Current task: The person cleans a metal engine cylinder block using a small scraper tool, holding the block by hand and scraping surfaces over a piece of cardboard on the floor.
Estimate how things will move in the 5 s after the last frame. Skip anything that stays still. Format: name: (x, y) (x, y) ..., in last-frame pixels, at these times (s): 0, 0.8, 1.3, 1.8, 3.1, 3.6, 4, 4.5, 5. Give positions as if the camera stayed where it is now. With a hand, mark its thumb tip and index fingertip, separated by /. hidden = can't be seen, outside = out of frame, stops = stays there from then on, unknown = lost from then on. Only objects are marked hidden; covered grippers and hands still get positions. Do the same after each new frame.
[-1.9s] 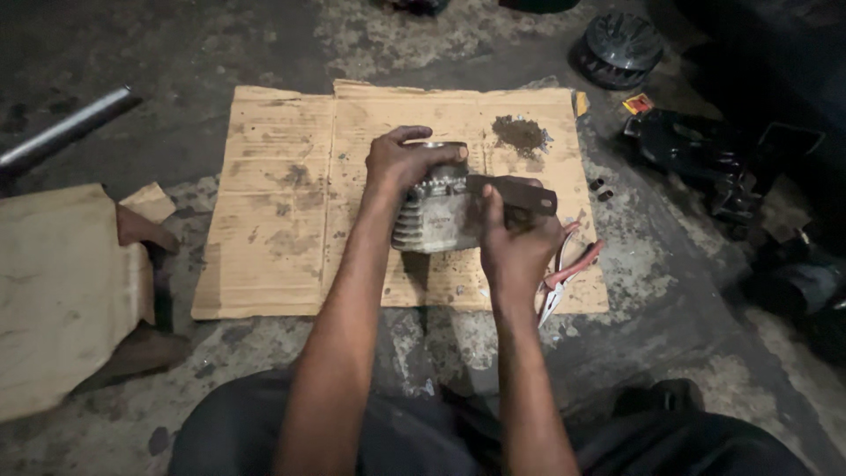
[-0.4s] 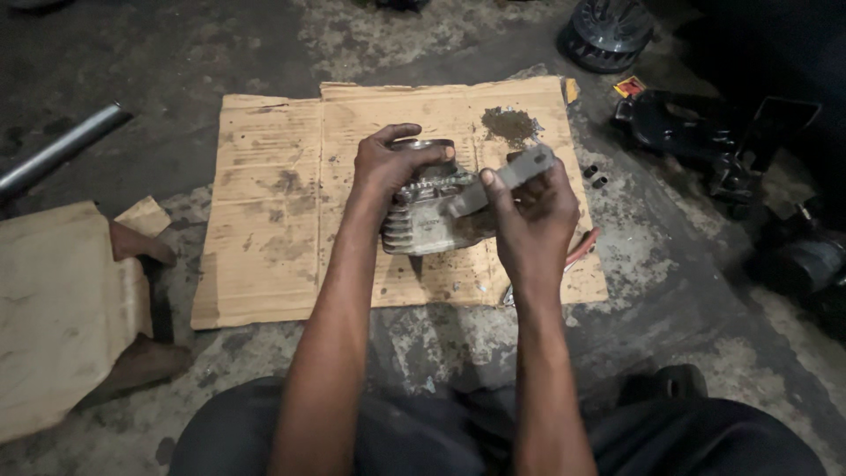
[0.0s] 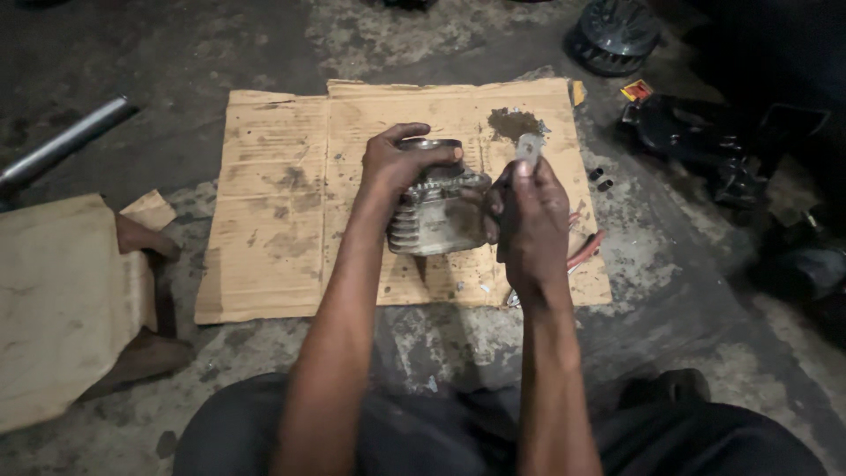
flat metal scraper blade: (526, 159) (498, 179) (495, 191) (495, 205) (524, 172) (528, 190) (534, 191) (515, 189) (534, 194)
left hand: (454, 158)/(427, 133) (455, 158)/(426, 133) (455, 158)/(425, 132) (456, 159)/(426, 134) (451, 149)/(414, 128) stops
right hand: (519, 165)/(503, 169) (495, 184)/(496, 173) (482, 192)/(494, 180) (503, 221)/(499, 191) (498, 192)/(511, 180) (484, 198)/(496, 208) (482, 193)/(487, 198) (477, 194)/(484, 211) (483, 197)/(489, 214)

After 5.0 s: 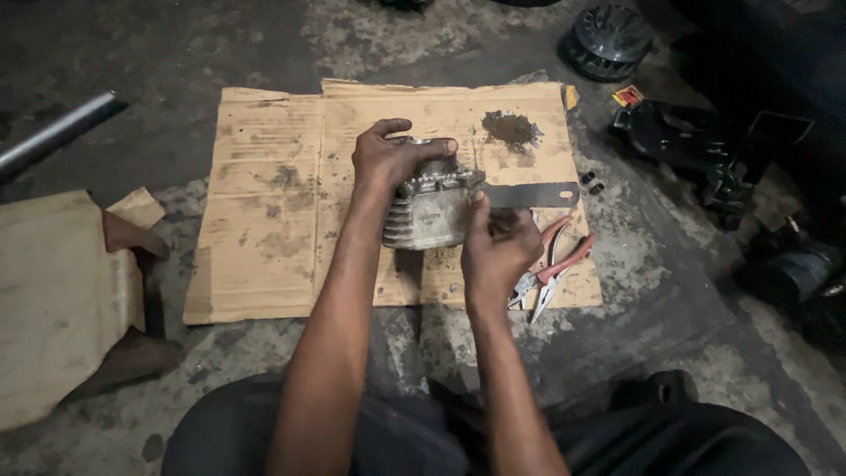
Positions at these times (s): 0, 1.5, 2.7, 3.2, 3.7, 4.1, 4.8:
flat metal scraper blade: (529, 196) (536, 196) (530, 143) (508, 138) (527, 140) (516, 137) hidden
right hand: (480, 198)/(485, 215) (490, 190)/(498, 194) (494, 176)/(501, 174) (482, 178)/(488, 178) (494, 172)/(504, 168) (492, 175)/(502, 172) (433, 323)/(429, 309)

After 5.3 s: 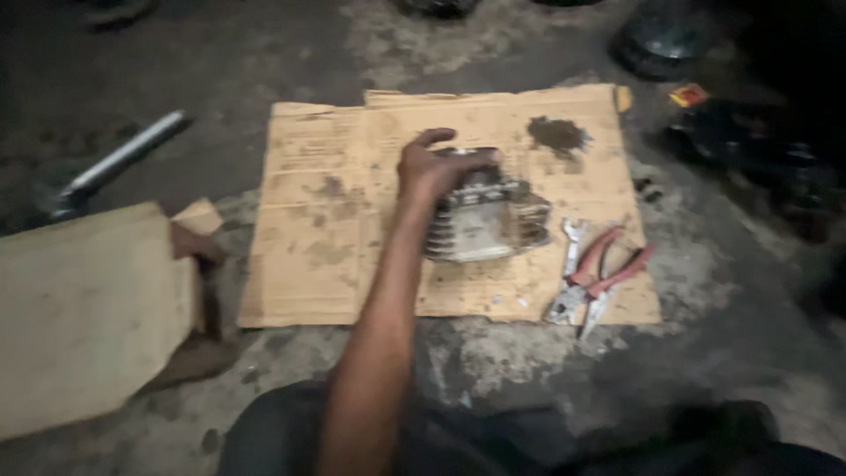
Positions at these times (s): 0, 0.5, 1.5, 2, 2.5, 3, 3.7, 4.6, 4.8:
finned metal engine cylinder block: (481, 212) (480, 217) (488, 189) (496, 199) (491, 195) (493, 194) stops
flat metal scraper blade: hidden (590, 169) (571, 186) (552, 196) (547, 203) (570, 170) (560, 206) (582, 196) (557, 209)
left hand: (492, 160)/(450, 140) (504, 164)/(456, 145) (491, 189)/(460, 150) (504, 175)/(470, 130) (504, 158)/(463, 147) (502, 166)/(464, 145) (508, 164)/(470, 145) (501, 161)/(468, 144) (500, 160)/(469, 147)
right hand: (591, 386)/(593, 383) (550, 195)/(556, 207) (546, 209)/(539, 209) (534, 225)/(541, 238) (526, 228)/(526, 222) (547, 188)/(551, 184) (525, 206)/(531, 212) (548, 190)/(552, 197) (522, 204)/(530, 209)

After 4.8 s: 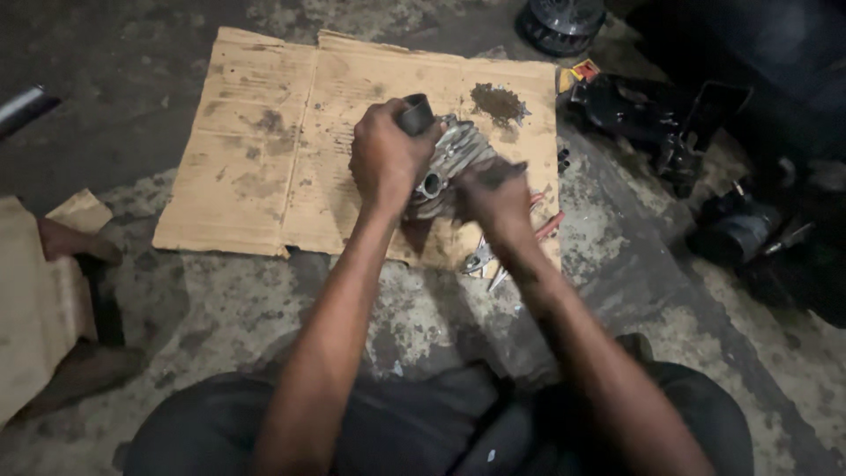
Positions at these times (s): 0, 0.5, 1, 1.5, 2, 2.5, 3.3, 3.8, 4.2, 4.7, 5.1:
flat metal scraper blade: (496, 176) (493, 189) (494, 179) (497, 176) (484, 186) (510, 175) (509, 178) (503, 170) (496, 193) (510, 182) (488, 199)
right hand: (463, 172)/(471, 177) (463, 175)/(467, 183) (461, 172)/(468, 178) (469, 160)/(464, 174) (459, 171)/(469, 178) (479, 170)/(467, 182) (478, 166)/(480, 170) (469, 170)/(480, 171) (471, 174)/(480, 177) (483, 167)/(496, 170) (461, 185)/(476, 187)

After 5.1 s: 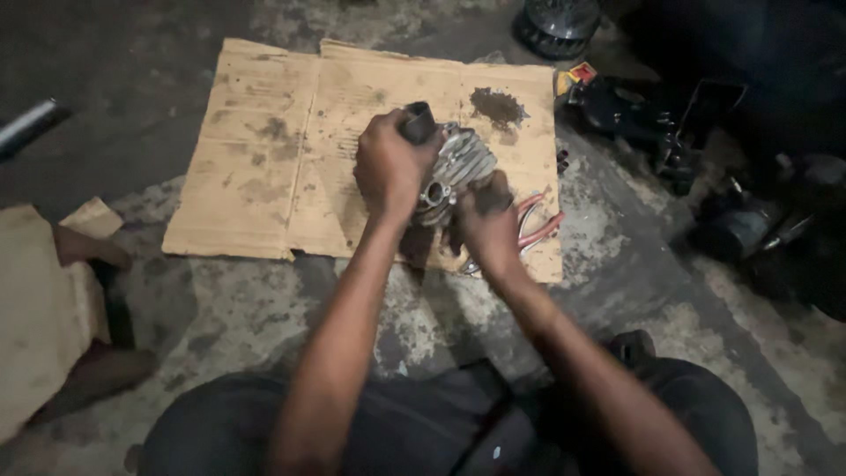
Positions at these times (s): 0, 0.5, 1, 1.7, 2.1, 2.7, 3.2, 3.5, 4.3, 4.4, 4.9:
finned metal engine cylinder block: (443, 165) (445, 164) (445, 162) (446, 164) (446, 171) (428, 179) (431, 182) (432, 182) (387, 137) (386, 136) (395, 145)
flat metal scraper blade: (489, 201) (482, 207) (486, 204) (509, 183) (491, 210) (498, 191) (480, 205) (458, 229) (417, 221) (420, 244) hidden
stained flat cardboard sheet: (374, 157) (374, 157) (374, 157) (374, 157) (374, 157) (374, 157) (374, 157) (374, 157) (380, 142) (369, 165) (353, 239)
left hand: (442, 134)/(415, 122) (445, 133)/(419, 119) (443, 125)/(420, 115) (442, 133)/(414, 119) (447, 140)/(418, 126) (446, 165)/(431, 153) (448, 168)/(399, 129) (446, 166)/(398, 131) (380, 109)/(325, 109) (382, 103)/(321, 98) (400, 114)/(341, 101)
right hand: (462, 188)/(477, 190) (454, 196)/(466, 194) (463, 191)/(474, 192) (482, 179)/(475, 200) (462, 190)/(474, 198) (472, 182)/(466, 198) (469, 207)/(483, 200) (447, 230)/(459, 229) (427, 247)/(416, 236) (434, 267)/(428, 263) (461, 323)/(452, 315)

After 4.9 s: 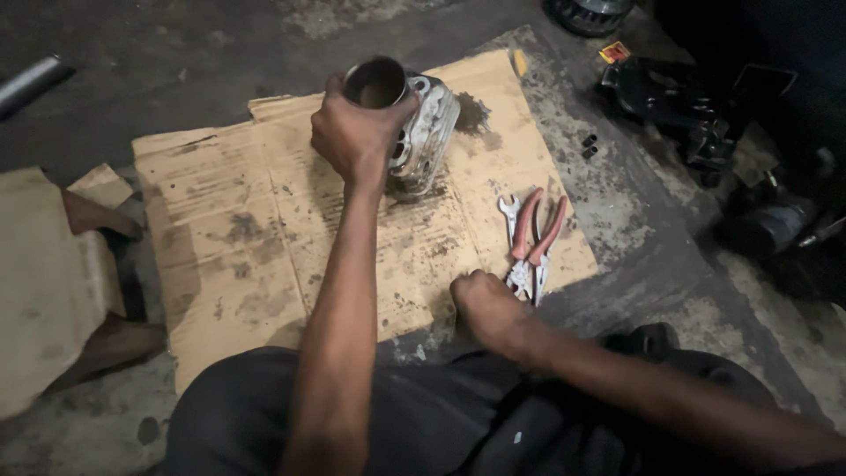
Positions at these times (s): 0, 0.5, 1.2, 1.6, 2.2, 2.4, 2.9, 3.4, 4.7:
finned metal engine cylinder block: (407, 127) (406, 130) (413, 150) (410, 149) (406, 143) (399, 142) (404, 142) (403, 139) (483, 107)
flat metal scraper blade: hidden hidden (470, 171) (478, 157) (457, 169) (457, 155) (490, 135) (458, 145) (514, 185)
stained flat cardboard sheet: (364, 218) (383, 229) stops
left hand: (412, 95)/(354, 83) (411, 102)/(354, 85) (407, 114)/(369, 109) (410, 112)/(369, 117) (404, 98)/(370, 122) (401, 93)/(371, 120) (403, 93)/(373, 117) (402, 90)/(369, 116) (489, 140)/(460, 65)
right hand: (473, 308)/(464, 300) (442, 323)/(444, 296) (471, 174)/(467, 162) (478, 176)/(475, 156) (468, 177)/(451, 151) (475, 164)/(472, 144) (476, 144)/(476, 133) (466, 156)/(455, 142) (581, 99)/(505, 114)

